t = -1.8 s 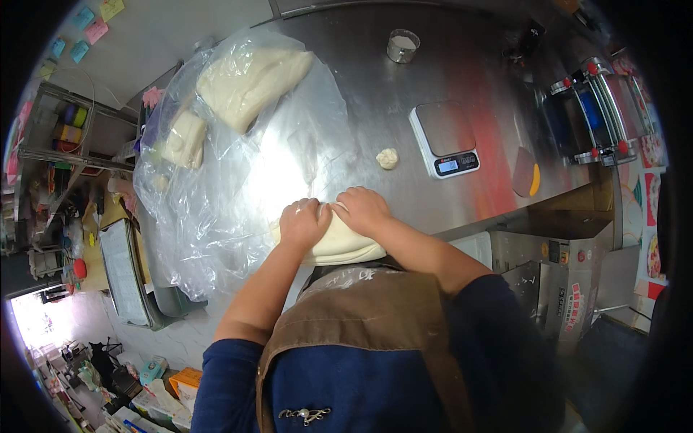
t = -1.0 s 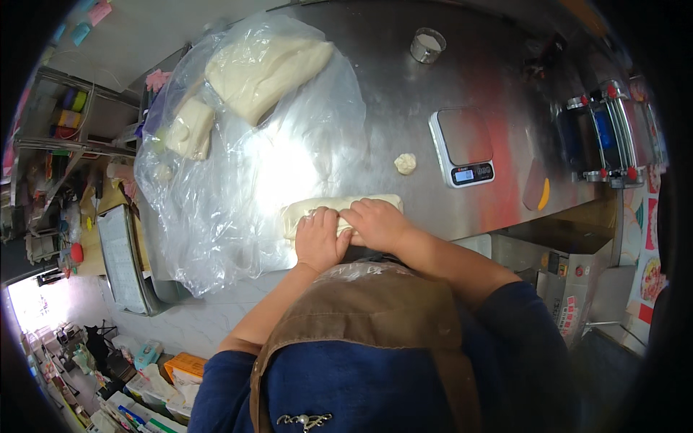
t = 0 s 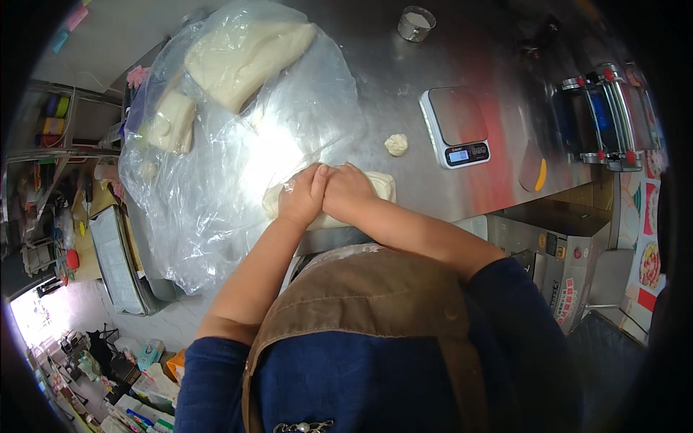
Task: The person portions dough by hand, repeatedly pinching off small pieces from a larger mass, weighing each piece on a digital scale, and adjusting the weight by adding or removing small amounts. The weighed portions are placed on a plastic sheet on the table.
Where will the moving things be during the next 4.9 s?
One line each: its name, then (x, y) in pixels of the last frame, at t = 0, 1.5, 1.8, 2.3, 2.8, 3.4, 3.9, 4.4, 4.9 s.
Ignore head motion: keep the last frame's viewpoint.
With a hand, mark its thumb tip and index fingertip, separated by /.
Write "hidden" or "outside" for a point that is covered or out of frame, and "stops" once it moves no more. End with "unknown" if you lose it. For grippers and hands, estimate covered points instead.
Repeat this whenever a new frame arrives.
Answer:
long dough log: (329, 200) (328, 202) (328, 202) (330, 200) (332, 213) (361, 183) (354, 172) (353, 181) (348, 181)
small dough ball: (396, 144) (396, 144) (396, 144) (396, 144) (396, 144) (454, 110) (460, 115) stops
left hand: (328, 169)/(322, 169) (352, 161)/(339, 173) (351, 159)/(336, 176) (360, 172)/(338, 170) (361, 233)/(353, 197) (392, 186)/(369, 160) (387, 170)/(356, 138) (407, 195)/(383, 139) (402, 177)/(374, 141)
right hand: (324, 192)/(326, 186) (354, 161)/(357, 165) (353, 163)/(356, 169) (359, 176)/(352, 167) (380, 169)/(372, 140) (443, 118)/(446, 100) (403, 171)/(397, 147) (385, 174)/(371, 148) (390, 163)/(387, 148)

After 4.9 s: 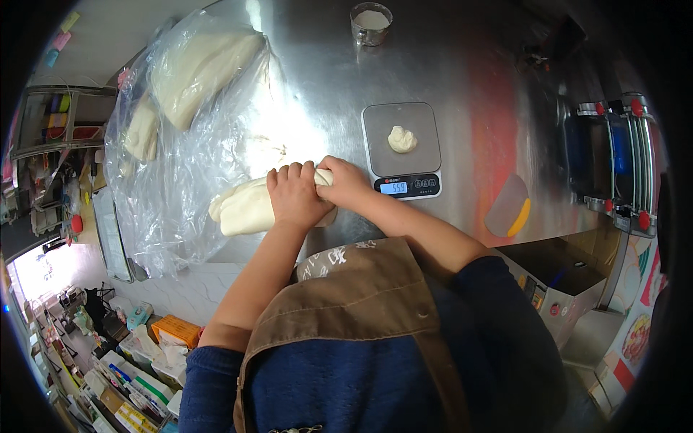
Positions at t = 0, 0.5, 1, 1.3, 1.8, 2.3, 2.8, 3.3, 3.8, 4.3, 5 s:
small dough scrap: (324, 176) (337, 187) (417, 145) (405, 138) (406, 137) (406, 137) (406, 137) (406, 137) (406, 137) hidden hidden
small dough scrap: hidden hidden hidden hidden hidden hidden hidden (336, 182) (402, 165) (400, 135) hidden
left hand: (333, 202)/(307, 161) (336, 197)/(326, 168) (345, 188)/(325, 174) (343, 188)/(322, 175) (341, 186)/(319, 174) (345, 192)/(321, 172) (327, 194)/(320, 179) (330, 193)/(325, 171) (333, 186)/(323, 172) (333, 188)/(323, 176) (336, 194)/(324, 163)
right hand: (317, 187)/(320, 169) (329, 201)/(334, 180) (399, 158)/(405, 140) (394, 139)/(400, 127) (467, 118)/(464, 107) (436, 136)/(441, 118) (322, 194)/(327, 172) (329, 189)/(331, 178) (393, 169)/(396, 157) (399, 144)/(398, 133) (409, 129)/(416, 124)

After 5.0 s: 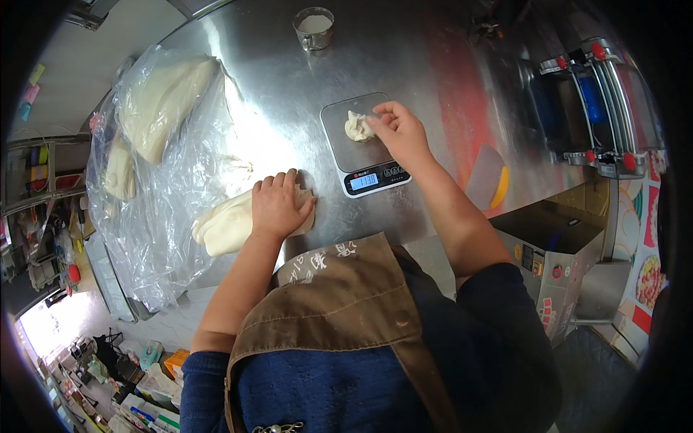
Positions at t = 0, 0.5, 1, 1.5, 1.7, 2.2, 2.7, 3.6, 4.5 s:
long dough log: (252, 220) (253, 220) (244, 218) (244, 218) (244, 218) (244, 218) (244, 218) (244, 218) (257, 246)
small dough ball: (358, 128) (358, 128) (358, 128) (310, 146) (279, 179) (225, 244) (196, 285) (110, 230) (110, 230)
clear plastic sheet: (165, 175) (165, 175) (165, 175) (165, 175) (165, 175) (165, 175) (177, 189) (178, 190) (170, 189)
left hand: (309, 199)/(293, 171) (312, 193)/(292, 166) (333, 147)/(325, 127) (282, 190)/(249, 162) (268, 219)/(247, 196) (166, 256)/(151, 218) (169, 286)/(161, 276) (185, 297)/(182, 289) (275, 275)/(253, 230)
right hand: (367, 122)/(374, 115) (394, 110)/(391, 109) (357, 142)/(350, 111) (303, 119)/(294, 112) (262, 155)/(231, 182) (175, 220)/(168, 222) (197, 290)/(204, 279) (215, 273)/(217, 270) (269, 276)/(266, 226)

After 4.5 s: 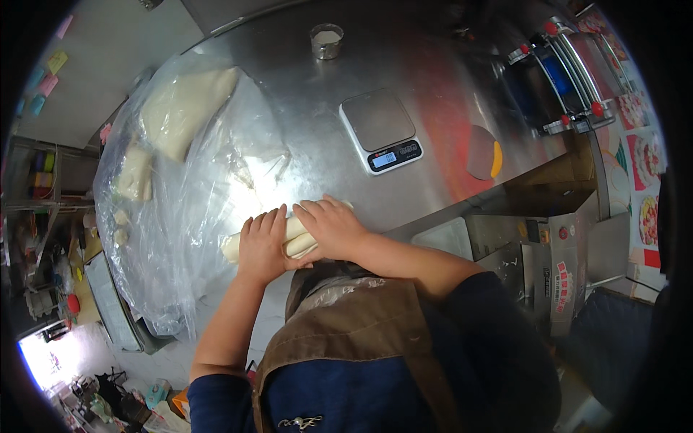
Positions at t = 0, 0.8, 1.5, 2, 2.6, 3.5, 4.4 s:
long dough log: (287, 232) (280, 221) (300, 220) (304, 229) (289, 209) (307, 230) (309, 225)
left hand: (307, 259)/(286, 210) (264, 212)/(252, 212) (276, 216)/(267, 228) (320, 215)/(311, 204) (292, 163)/(291, 171) (304, 221)/(300, 227) (294, 211)/(291, 219)
right hand: (302, 259)/(298, 206) (276, 195)/(283, 195) (287, 214)/(290, 209) (307, 221)/(314, 207) (282, 165)/(293, 164) (305, 223)/(304, 213) (314, 198)/(317, 193)

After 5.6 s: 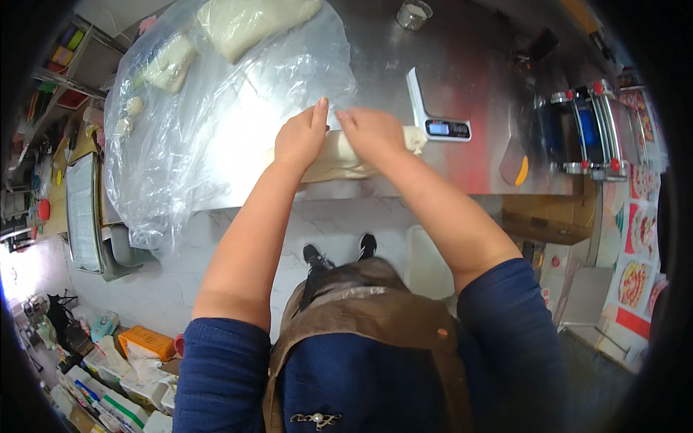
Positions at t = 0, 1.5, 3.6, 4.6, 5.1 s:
long dough log: (341, 155) (350, 172) (328, 131) (395, 154) (386, 135)
left hand: (322, 106)/(322, 124) (315, 175)/(294, 161) (333, 102)/(313, 114) (423, 137)/(401, 128) (407, 116)/(400, 115)
right hand: (343, 127)/(349, 127) (383, 165)/(383, 145) (332, 89)/(335, 99) (411, 125)/(407, 126) (400, 92)/(391, 92)

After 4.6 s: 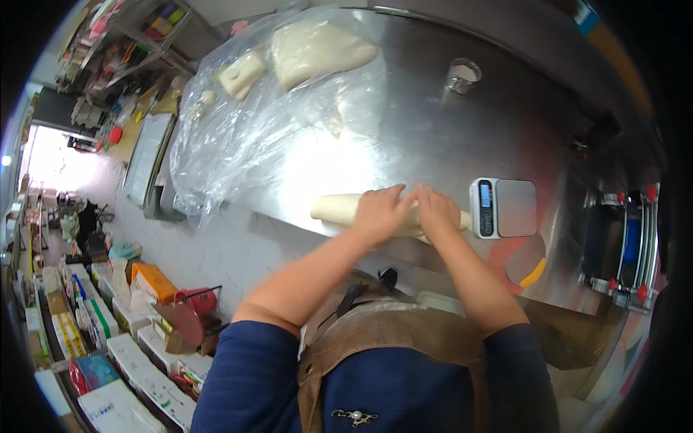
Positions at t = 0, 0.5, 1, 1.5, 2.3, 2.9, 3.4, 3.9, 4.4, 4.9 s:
long dough log: (390, 214) (392, 194) (392, 198) (385, 223) (394, 182) (399, 210) (394, 179) (389, 218) (394, 194) (370, 199)
left hand: (416, 206)/(405, 191) (418, 181)/(412, 178) (408, 146)/(396, 158) (378, 246)/(377, 210) (387, 151)/(380, 152) (384, 206)/(378, 190) (388, 145)/(378, 159) (361, 224)/(361, 198) (362, 169)/(353, 172) (348, 177)/(344, 171)
right hand: (415, 191)/(417, 191) (421, 156)/(417, 153) (407, 165)/(414, 176) (374, 236)/(384, 214) (394, 150)/(399, 160) (428, 206)/(430, 201) (429, 148)/(430, 152) (419, 224)/(430, 211) (436, 167)/(439, 173) (476, 208)/(490, 199)

